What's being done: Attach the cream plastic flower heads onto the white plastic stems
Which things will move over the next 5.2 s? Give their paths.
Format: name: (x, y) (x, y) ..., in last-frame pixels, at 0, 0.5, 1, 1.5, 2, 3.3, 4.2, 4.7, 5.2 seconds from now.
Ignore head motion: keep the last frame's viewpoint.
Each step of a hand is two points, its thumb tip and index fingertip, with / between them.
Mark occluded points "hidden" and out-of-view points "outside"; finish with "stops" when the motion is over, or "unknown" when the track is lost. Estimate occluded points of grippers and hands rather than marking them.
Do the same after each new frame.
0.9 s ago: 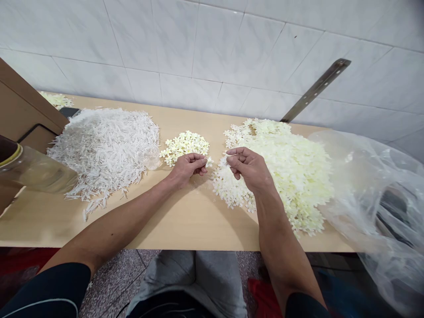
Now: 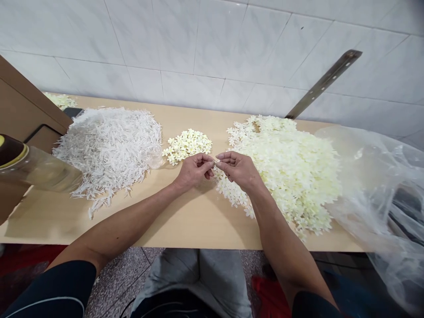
left hand: (217, 161)/(214, 163) (218, 162)/(216, 164) (216, 160)/(213, 162) (215, 160)/(214, 161) (210, 152)/(212, 160) (221, 164)/(219, 168) (218, 158)/(215, 164) (212, 153)/(206, 160) (216, 158)/(213, 163)
right hand: (215, 163)/(218, 159) (217, 161)/(222, 160) (214, 160)/(222, 155) (216, 162)/(217, 168) (220, 156)/(224, 170) (234, 148)/(232, 155) (217, 158)/(224, 170) (228, 162)/(235, 175) (223, 161)/(221, 165)

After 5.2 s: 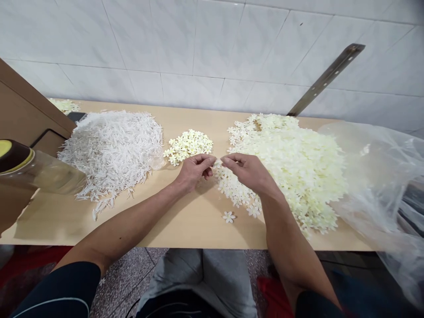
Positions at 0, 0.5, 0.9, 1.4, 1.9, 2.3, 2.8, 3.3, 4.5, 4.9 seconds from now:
cream plastic flower head: (218, 163) (215, 165) (216, 164) (216, 164) (215, 168) (217, 169) (220, 171) (217, 163) (226, 170) (223, 171)
left hand: (217, 158)/(214, 162) (216, 156)/(216, 161) (215, 156)/(213, 161) (217, 160)/(214, 164) (217, 160)/(216, 164) (220, 161)/(218, 166) (220, 163)/(218, 167) (215, 157)/(210, 163) (226, 172)/(224, 174) (224, 168)/(221, 170)
right hand: (224, 160)/(222, 165) (216, 161)/(221, 169) (220, 158)/(226, 172) (237, 167)/(237, 168) (215, 164)/(218, 170) (218, 160)/(223, 172) (219, 160)/(229, 174) (222, 165)/(225, 172) (234, 166)/(233, 167) (223, 170)/(229, 176)

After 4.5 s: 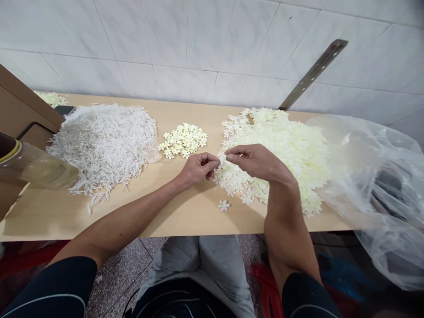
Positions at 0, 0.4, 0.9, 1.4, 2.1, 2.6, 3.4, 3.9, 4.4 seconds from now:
white six-petal flower head: (224, 205) (224, 205) (224, 205) (222, 205) (248, 199) (248, 199) hidden hidden hidden
left hand: (221, 162)/(219, 164) (219, 158)/(216, 161) (211, 155)/(207, 161) (209, 155)/(206, 161) (208, 155)/(206, 159) (210, 155)/(208, 159) (207, 152)/(209, 157) (213, 160)/(213, 164) (207, 153)/(202, 163)
right hand: (229, 156)/(227, 158) (219, 160)/(223, 166) (249, 167)/(250, 176) (230, 201)/(229, 194) (269, 184)/(270, 184) (291, 172)/(295, 165) (203, 142)/(204, 138) (194, 136)/(195, 133) (194, 124)/(195, 121)

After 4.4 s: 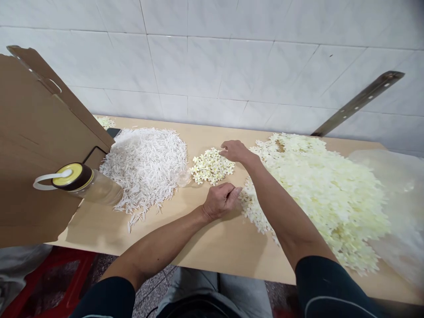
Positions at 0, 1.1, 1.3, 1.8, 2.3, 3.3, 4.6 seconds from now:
small cream flower head: hidden (222, 156) (224, 162) (226, 173) (218, 171) (229, 175) (235, 180)
left hand: (238, 190)/(232, 199) (226, 174)/(225, 182) (222, 171)/(221, 168) (226, 171)/(221, 173) (220, 165)/(218, 170) (228, 171)/(223, 178) (236, 175)/(230, 184)
right hand: (222, 152)/(222, 148) (223, 156)/(230, 162) (226, 163)/(236, 169) (230, 174)/(234, 179) (230, 162)/(225, 161) (230, 176)/(228, 174) (235, 182)/(237, 183)

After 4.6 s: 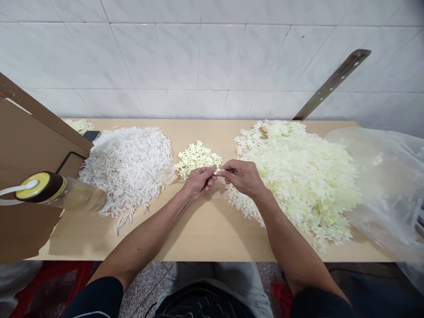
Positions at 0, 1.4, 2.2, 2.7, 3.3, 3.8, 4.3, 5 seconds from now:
right hand: (218, 172)/(220, 173) (215, 170)/(217, 165) (220, 168)/(217, 169) (215, 173)/(212, 161) (218, 171)/(214, 169) (216, 170)/(213, 160) (221, 166)/(217, 165) (222, 166)/(218, 162)

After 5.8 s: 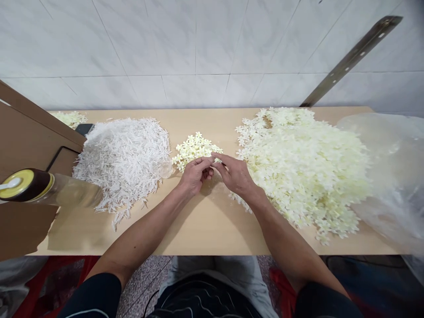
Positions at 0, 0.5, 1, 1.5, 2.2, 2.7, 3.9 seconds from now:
right hand: (216, 163)/(211, 155) (220, 161)/(213, 159) (222, 159)/(217, 153) (216, 162)/(212, 156) (224, 159)/(220, 161) (216, 165)/(210, 157) (231, 151)/(222, 157)

